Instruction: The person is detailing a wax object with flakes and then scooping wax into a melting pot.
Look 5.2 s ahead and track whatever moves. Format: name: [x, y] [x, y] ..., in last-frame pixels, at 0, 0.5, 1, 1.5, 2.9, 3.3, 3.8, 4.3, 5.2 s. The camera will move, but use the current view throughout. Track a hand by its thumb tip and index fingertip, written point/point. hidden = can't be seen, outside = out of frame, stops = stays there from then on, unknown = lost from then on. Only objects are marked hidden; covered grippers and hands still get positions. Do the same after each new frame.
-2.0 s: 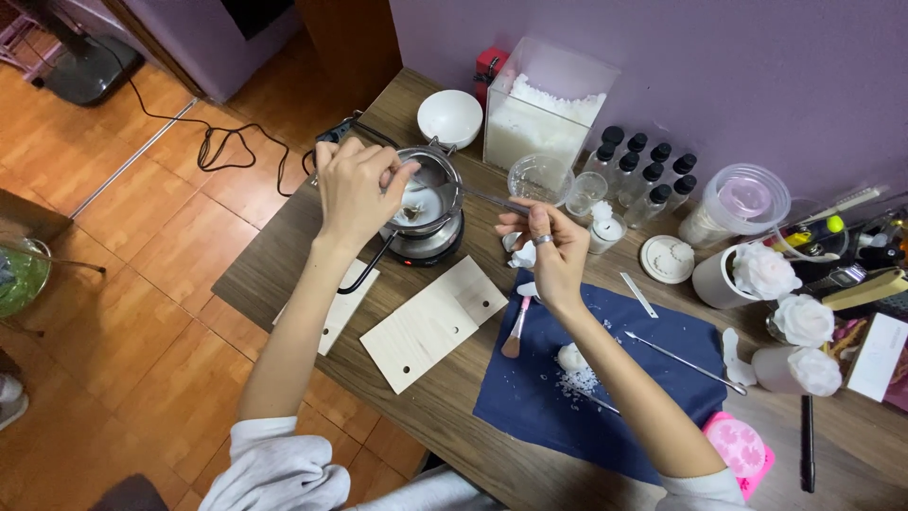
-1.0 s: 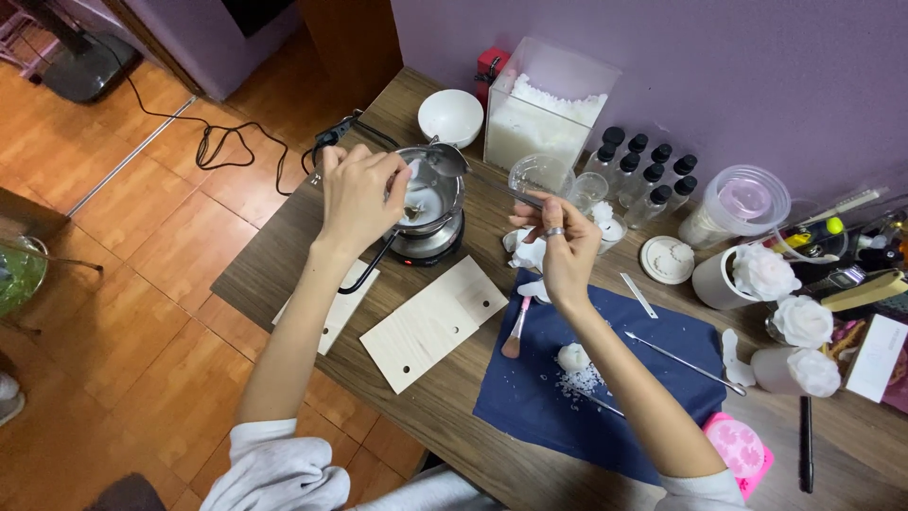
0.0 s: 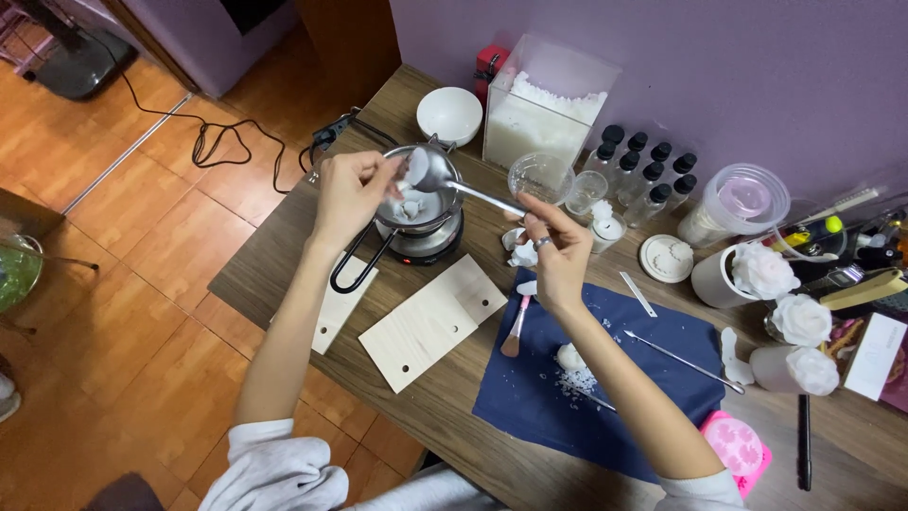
metal spoon: [482, 196] [486, 193] [491, 189] [494, 185] [613, 178] [643, 194] [644, 201] [641, 197] [524, 217]
flat translucent wax piece: [526, 288] [526, 288] [526, 288] [526, 288] [526, 288] [545, 286] [552, 271] [564, 258] [486, 300]
left hand: [398, 164]/[404, 183] [390, 167]/[415, 165] [392, 164]/[407, 162] [406, 175]/[409, 164] [526, 302]/[522, 277] [528, 300]/[526, 283] [541, 291]/[540, 274] [552, 277]/[550, 259] [476, 277]/[485, 276]
right hand: [526, 214]/[522, 193] [522, 218]/[519, 197] [526, 218]/[523, 196] [527, 217]/[525, 195] [659, 215]/[635, 202] [694, 237]/[666, 221] [691, 240]/[665, 224] [692, 237]/[664, 222] [559, 256]/[546, 237]

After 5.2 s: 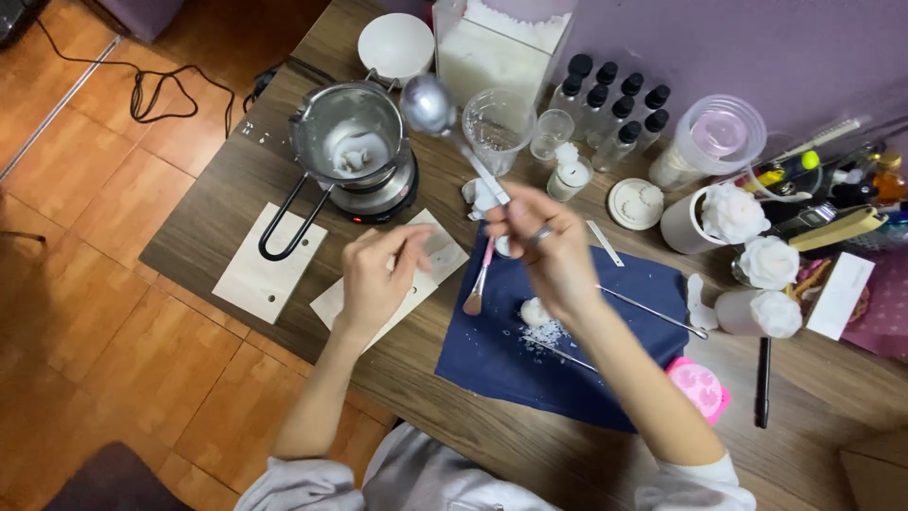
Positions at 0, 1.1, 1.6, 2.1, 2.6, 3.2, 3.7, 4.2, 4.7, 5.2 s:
metal spoon: [474, 162] [480, 214] [487, 229] [479, 228] [473, 241] [474, 228] [483, 228] [476, 229] [468, 227] [471, 235]
left hand: [423, 233]/[434, 232] [483, 240]/[495, 263] [491, 257]/[510, 238] [480, 256]/[500, 250] [479, 256]/[489, 266] [474, 259]/[491, 258] [482, 260]/[501, 244] [480, 255]/[505, 242] [469, 255]/[484, 279] [473, 258]/[480, 286]
right hand: [513, 205]/[500, 184] [524, 235]/[529, 232] [525, 234]/[523, 234] [549, 191]/[550, 194] [383, 127]/[376, 136] [556, 166]/[562, 180] [526, 250]/[533, 252] [524, 245]/[523, 251] [537, 167]/[557, 192] [383, 126]/[382, 131]

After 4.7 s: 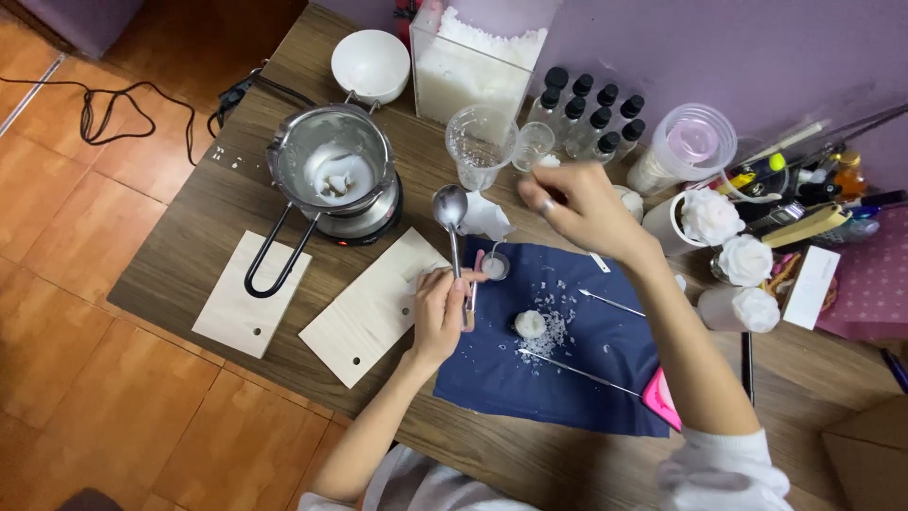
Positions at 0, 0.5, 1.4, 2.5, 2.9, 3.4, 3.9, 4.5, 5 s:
metal spoon: [454, 248] [457, 256] [335, 220] [372, 221] [374, 225] [381, 227] [375, 230] stops
left hand: [457, 277]/[473, 299] [461, 279]/[469, 307] [343, 255]/[337, 220] [376, 253]/[383, 230] [379, 256]/[383, 231] [384, 257]/[386, 231] [381, 261]/[376, 236] stops
right hand: [521, 188]/[541, 211] [361, 152]/[360, 158] [331, 158]/[339, 156] [350, 210]/[339, 174] [350, 211]/[342, 183] [366, 214]/[358, 188] [345, 242]/[323, 169] [330, 196]/[326, 171] [325, 212]/[322, 170]

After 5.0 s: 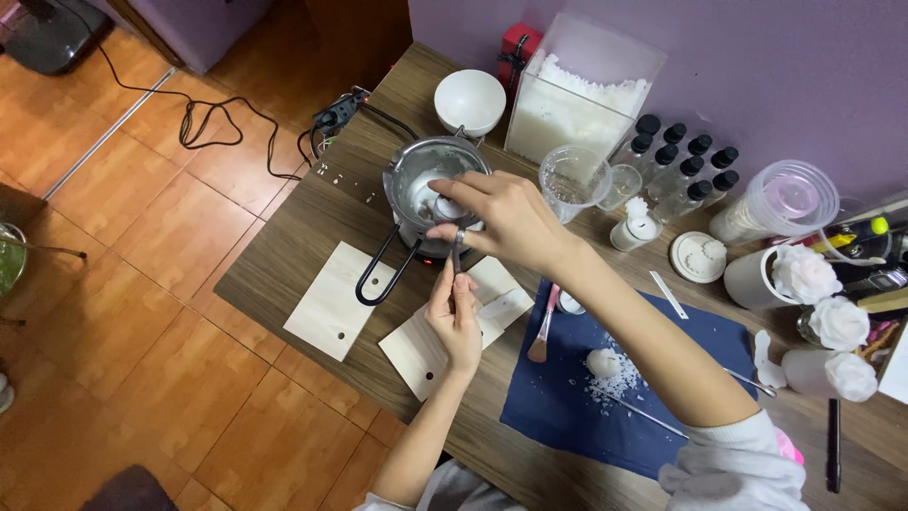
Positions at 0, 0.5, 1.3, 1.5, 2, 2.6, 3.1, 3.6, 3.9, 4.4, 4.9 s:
metal spoon: [455, 251] [455, 251] [451, 255] [448, 255] [451, 251] [459, 251] [463, 254] [473, 257] [472, 256] [468, 262] [497, 184]
left hand: [458, 280]/[454, 256] [458, 281]/[455, 257] [455, 282]/[450, 255] [450, 286]/[446, 257] [453, 282]/[451, 255] [460, 284]/[463, 257] [463, 286]/[466, 260] [469, 287]/[478, 263] [468, 286]/[478, 264] [466, 286]/[482, 288] [445, 271]/[465, 303]
right hand: [435, 233]/[436, 194] [440, 215]/[434, 192] [436, 205]/[424, 194] [449, 204]/[432, 176] [475, 234]/[476, 224] [465, 232]/[459, 221] [466, 238]/[466, 213] [481, 242]/[475, 201] [476, 251]/[467, 201] [461, 290]/[468, 293] [517, 207]/[525, 202]

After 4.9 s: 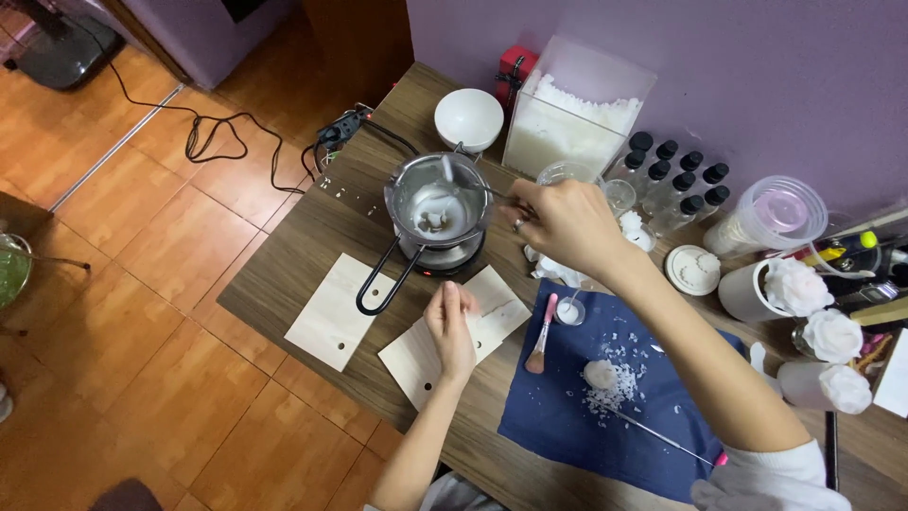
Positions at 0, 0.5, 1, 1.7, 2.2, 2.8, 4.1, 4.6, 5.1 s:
metal spoon: [497, 196] [471, 210] [471, 217] [463, 211] [497, 191] [496, 206] [495, 211] [504, 198] [488, 194]
left hand: [447, 280]/[466, 312] [406, 297]/[399, 284] [386, 298]/[379, 283] [394, 306]/[378, 282] [390, 294]/[374, 268] [432, 232]/[414, 178] [414, 176]/[390, 200] [431, 189]/[385, 206] [421, 197]/[418, 186]
right hand: [516, 218]/[524, 213] [503, 216]/[480, 201] [499, 233]/[472, 222] [495, 228]/[468, 215] [533, 213]/[507, 208] [517, 215]/[512, 214] [514, 220]/[512, 221] [522, 207]/[518, 209] [504, 203]/[502, 207]

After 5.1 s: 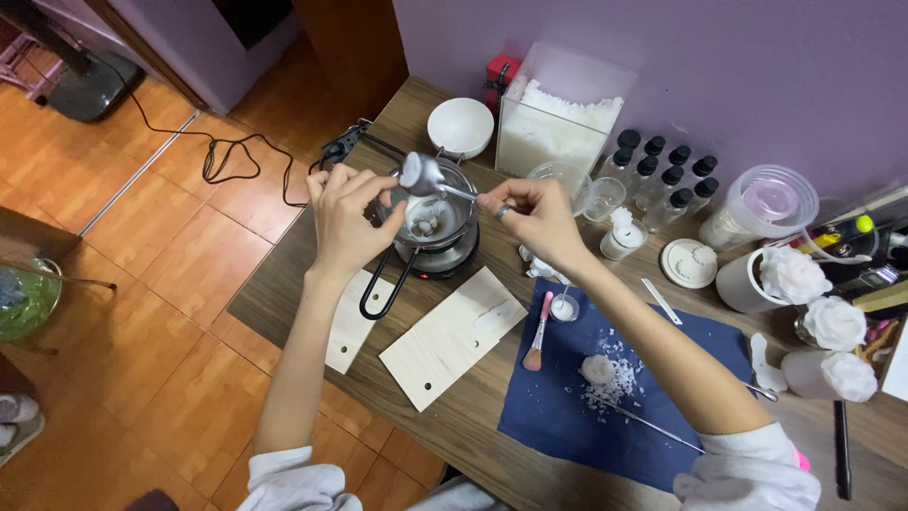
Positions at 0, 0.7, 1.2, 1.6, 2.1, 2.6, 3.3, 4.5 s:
metal spoon: [465, 196] [459, 201] [478, 199] [483, 201] [480, 207] [477, 209] stops
left hand: [404, 201]/[399, 191] [391, 199]/[399, 199] [399, 195]/[392, 210] [404, 189]/[396, 206] [430, 198]/[419, 166] [428, 194]/[417, 172] [428, 191]/[416, 172] [425, 187]/[416, 174]
right hand: [482, 204]/[479, 208] [478, 209]/[475, 213] [494, 209]/[492, 211] [501, 208]/[497, 209] [500, 214]/[495, 212] [491, 216]/[485, 214] [485, 219]/[482, 218] [482, 215]/[479, 214]

